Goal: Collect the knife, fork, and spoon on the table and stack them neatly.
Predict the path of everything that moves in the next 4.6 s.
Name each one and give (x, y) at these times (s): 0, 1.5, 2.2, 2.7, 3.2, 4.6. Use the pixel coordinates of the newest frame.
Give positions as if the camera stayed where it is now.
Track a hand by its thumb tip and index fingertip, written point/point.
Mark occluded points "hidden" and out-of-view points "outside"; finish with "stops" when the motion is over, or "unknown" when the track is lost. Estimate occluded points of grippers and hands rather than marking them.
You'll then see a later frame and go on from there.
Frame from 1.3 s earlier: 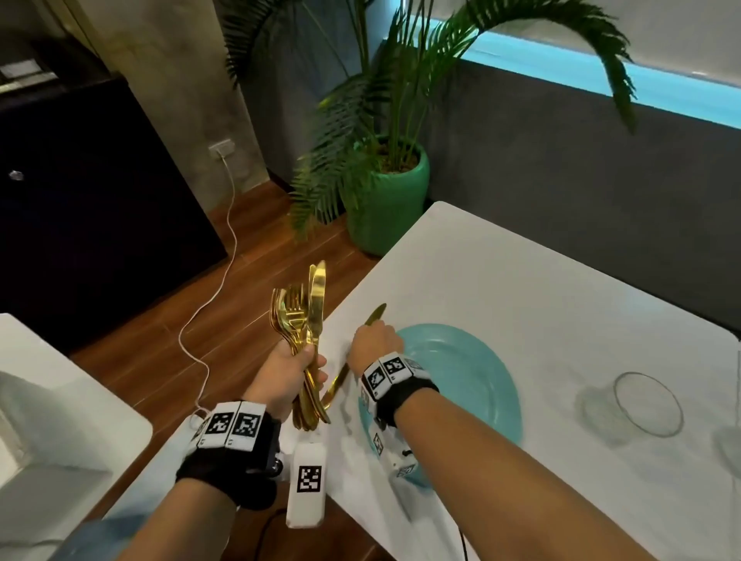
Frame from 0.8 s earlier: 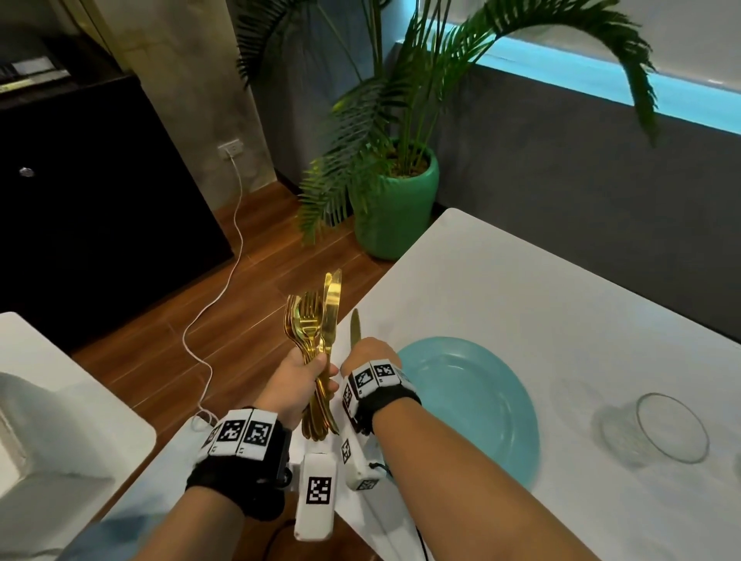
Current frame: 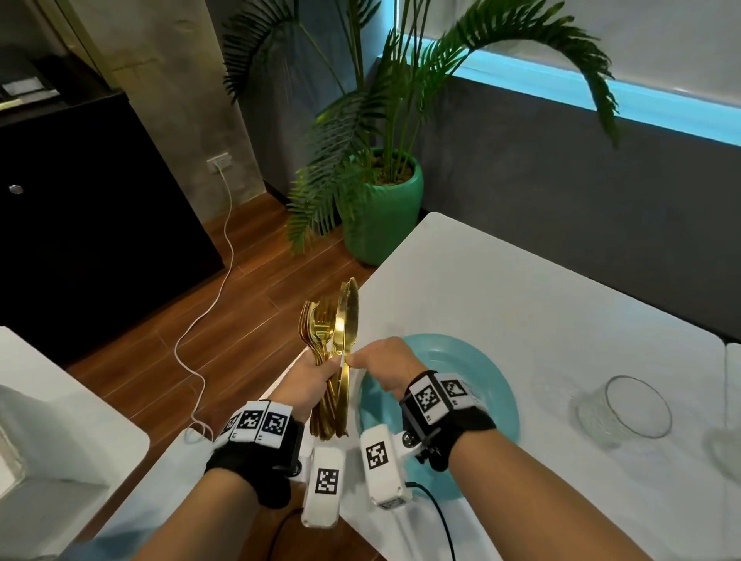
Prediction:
bundle of gold cutlery: (330, 356) (453, 378) (533, 467) (558, 534) (533, 505) (541, 515)
left hand: (339, 353)/(343, 356) (462, 388)/(466, 380) (539, 494)/(545, 476) outside/(569, 554) (520, 508)/(518, 509) (533, 506)/(529, 504)
right hand: (351, 360)/(356, 360) (438, 366)/(423, 387) (528, 446)/(502, 459) (541, 534)/(529, 537) (529, 512)/(521, 508) (534, 500)/(555, 534)

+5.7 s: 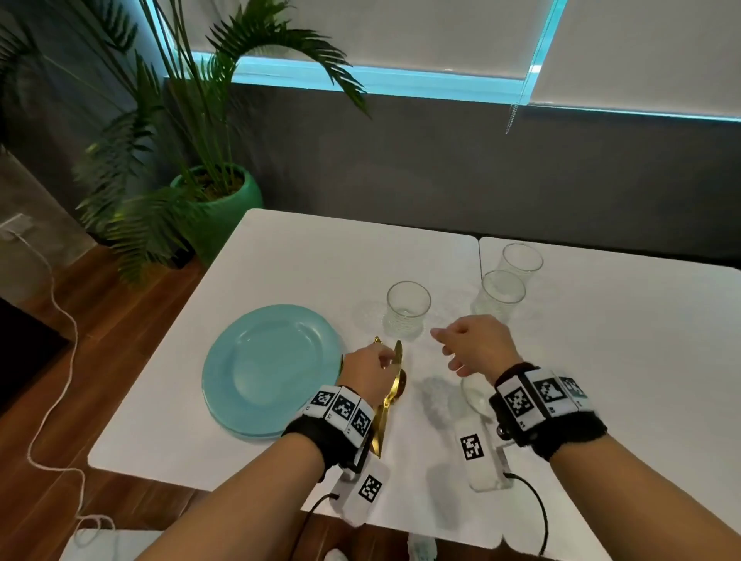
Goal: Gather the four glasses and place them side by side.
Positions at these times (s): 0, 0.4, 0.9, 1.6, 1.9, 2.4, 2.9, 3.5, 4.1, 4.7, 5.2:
clear drinking glass: (406, 309) (406, 309) (406, 309) (395, 300) (365, 292) (364, 282) (367, 271) (369, 265) stops
clear drinking glass: (479, 396) (479, 396) (489, 392) (465, 332) (425, 297) (412, 287) (412, 271) stops
clear drinking glass: (499, 295) (499, 295) (499, 295) (499, 295) (499, 295) (499, 295) (499, 295) (499, 295) (499, 295) (490, 296) (388, 287)
clear drinking glass: (518, 265) (518, 265) (518, 265) (518, 265) (518, 265) (518, 265) (518, 265) (518, 265) (518, 265) (515, 264) (453, 298)
left hand: (394, 358)/(392, 349) (411, 340)/(399, 330) (423, 328)/(373, 305) (405, 315)/(378, 290) (378, 308)/(350, 285) (376, 297)/(349, 276) (381, 286)/(350, 266) (414, 260)/(376, 233) (514, 314)/(471, 283) (501, 316)/(473, 286) (397, 313)/(378, 277)
right hand: (436, 328)/(440, 343) (514, 428)/(506, 382) (476, 427)/(478, 381) (446, 366)/(460, 331) (411, 326)/(428, 298) (397, 313)/(420, 289) (401, 298)/(422, 279) (458, 342)/(459, 336) (518, 292)/(541, 266) (496, 284)/(519, 266) (442, 326)/(454, 294)

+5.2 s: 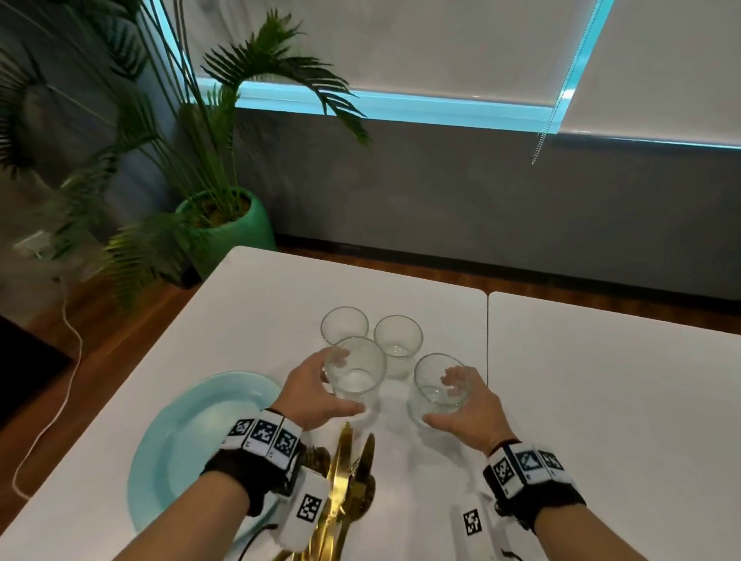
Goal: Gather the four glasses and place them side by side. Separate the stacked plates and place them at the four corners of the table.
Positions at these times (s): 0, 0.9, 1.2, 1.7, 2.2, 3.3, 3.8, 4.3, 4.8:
clear drinking glass: (355, 370) (334, 379) stops
clear drinking glass: (439, 386) (390, 396) stops
turquoise plate: (208, 451) (208, 451) (208, 451) (208, 451) (219, 457) (297, 397) (583, 411) outside outside
turquoise plate: hidden hidden hidden hidden hidden hidden (551, 422) (611, 367) (621, 354)
left hand: (364, 404)/(349, 352) (342, 410)/(325, 364) (345, 411)/(326, 364) (270, 389)/(247, 358) (175, 450)/(153, 469) (208, 390)/(215, 374) (496, 381)/(482, 379) (563, 338)/(540, 338) (577, 324)/(554, 327)
right hand: (424, 419)/(445, 375) (372, 425)/(402, 378) (369, 427)/(401, 378) (428, 413)/(440, 377) (281, 452)/(289, 434) (367, 396)/(393, 365) (714, 419)/(700, 414) outside outside

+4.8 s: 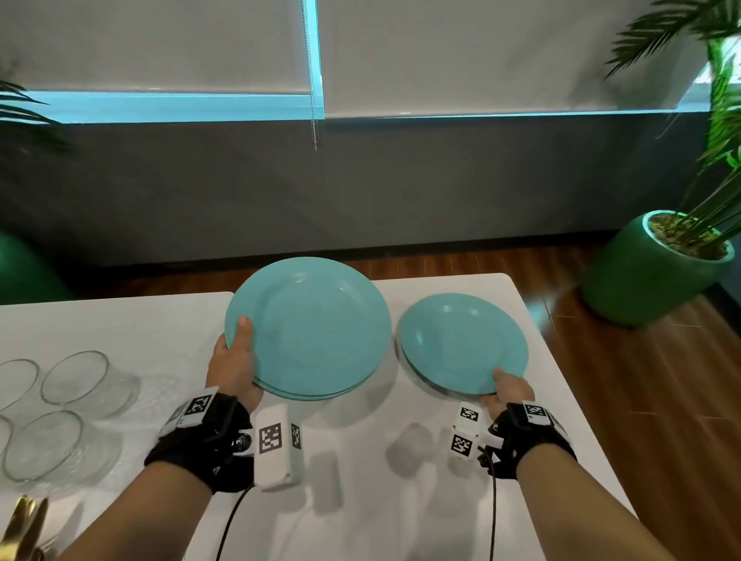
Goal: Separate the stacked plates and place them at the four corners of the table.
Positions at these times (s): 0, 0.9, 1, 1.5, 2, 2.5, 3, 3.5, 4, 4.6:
turquoise plate: (308, 326) (341, 359) (348, 376) (355, 339) (287, 356) (281, 344) (286, 350) (289, 351) (282, 348) (282, 348)
turquoise plate: hidden hidden hidden (227, 355) (111, 341) (130, 347) (131, 355) (144, 360) (219, 391) (439, 514)
left hand: (243, 314)/(251, 317) (253, 342)/(280, 347) (264, 354)/(289, 362) (127, 363)/(155, 364) outside/(8, 369) outside/(21, 357) outside/(21, 367) outside/(33, 372) (85, 387)/(138, 382) (184, 476)/(206, 468)
right hand: (492, 373)/(499, 369) (419, 334)/(413, 345) (402, 350)/(402, 355) (411, 347)/(407, 335) (327, 379)/(330, 365) (312, 372)/(316, 369) (313, 378)/(320, 377) (318, 376)/(326, 373) (304, 372)/(295, 380) outside/(506, 554)

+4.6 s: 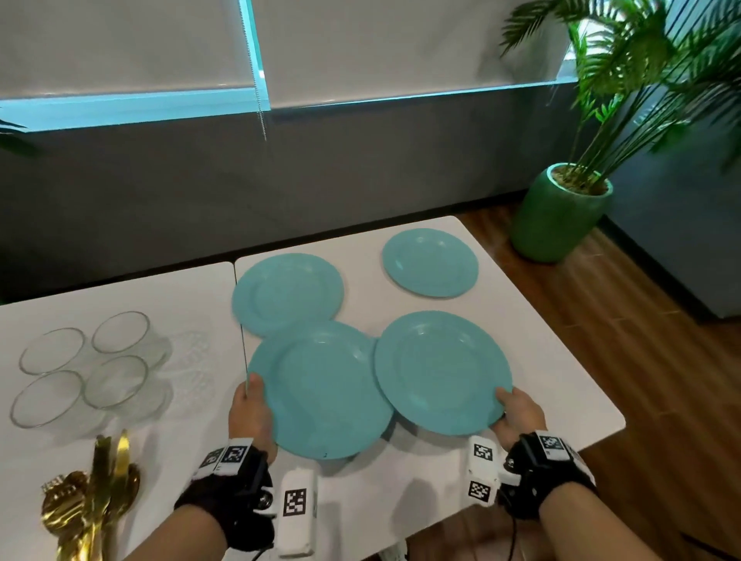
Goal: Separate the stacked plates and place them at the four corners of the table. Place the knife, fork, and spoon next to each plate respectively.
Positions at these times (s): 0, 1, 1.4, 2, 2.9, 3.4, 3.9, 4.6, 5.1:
turquoise plate: (442, 371) (495, 385) (502, 376) stops
turquoise plate: (321, 389) (338, 399) (342, 399) (352, 422) (328, 474) (325, 474) (328, 461) stops
left hand: (255, 370)/(266, 370) (271, 373)/(279, 370) (275, 373)/(283, 369) (282, 402)/(292, 402) (233, 450)/(258, 473) (233, 444)/(257, 471) (239, 441)/(261, 467) (51, 545)/outside (93, 531)/outside
right hand: (498, 397)/(492, 386) (554, 417)/(553, 421) (573, 403)/(567, 410) (431, 381)/(429, 391) (388, 408)/(387, 433) (389, 407)/(389, 432) (391, 410)/(394, 433) (193, 447)/(199, 453) (105, 548)/(116, 560)

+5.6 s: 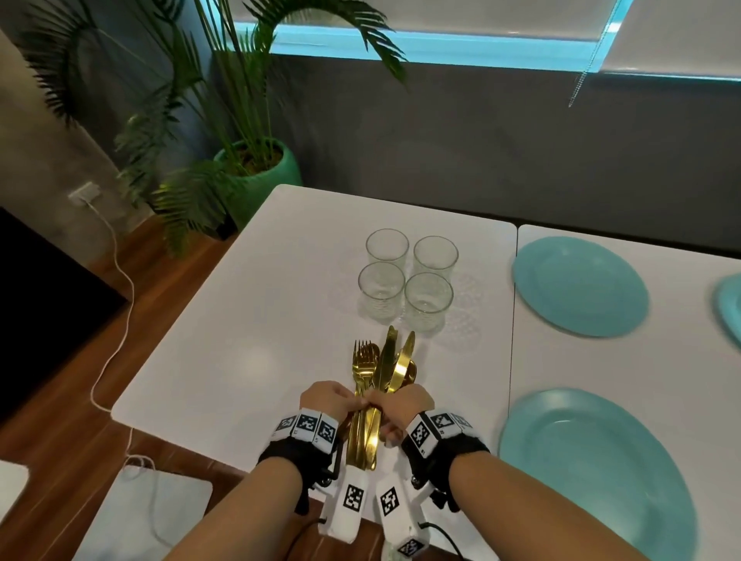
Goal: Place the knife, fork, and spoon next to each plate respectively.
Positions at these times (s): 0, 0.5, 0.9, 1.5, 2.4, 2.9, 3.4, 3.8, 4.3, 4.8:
bundle of gold cutlery: (373, 397) (377, 399) (385, 399) (393, 398) (403, 405) (410, 393) (404, 396) (399, 389) (432, 383) (449, 391)
left hand: (368, 397)/(354, 401) (374, 393)/(359, 406) (378, 391)/(361, 402) (403, 396)/(364, 405) (384, 388)/(378, 397) (418, 375)/(420, 384) (410, 383)/(424, 399) (408, 374)/(412, 376) (440, 373)/(442, 373) (462, 392)/(471, 395)
right hand: (364, 398)/(379, 413) (376, 396)/(385, 415) (393, 398)/(402, 412) (402, 395)/(409, 409) (423, 407)/(433, 422) (413, 396)/(420, 410) (404, 396)/(410, 412) (403, 388)/(416, 398) (438, 389)/(440, 394) (460, 392)/(457, 391)

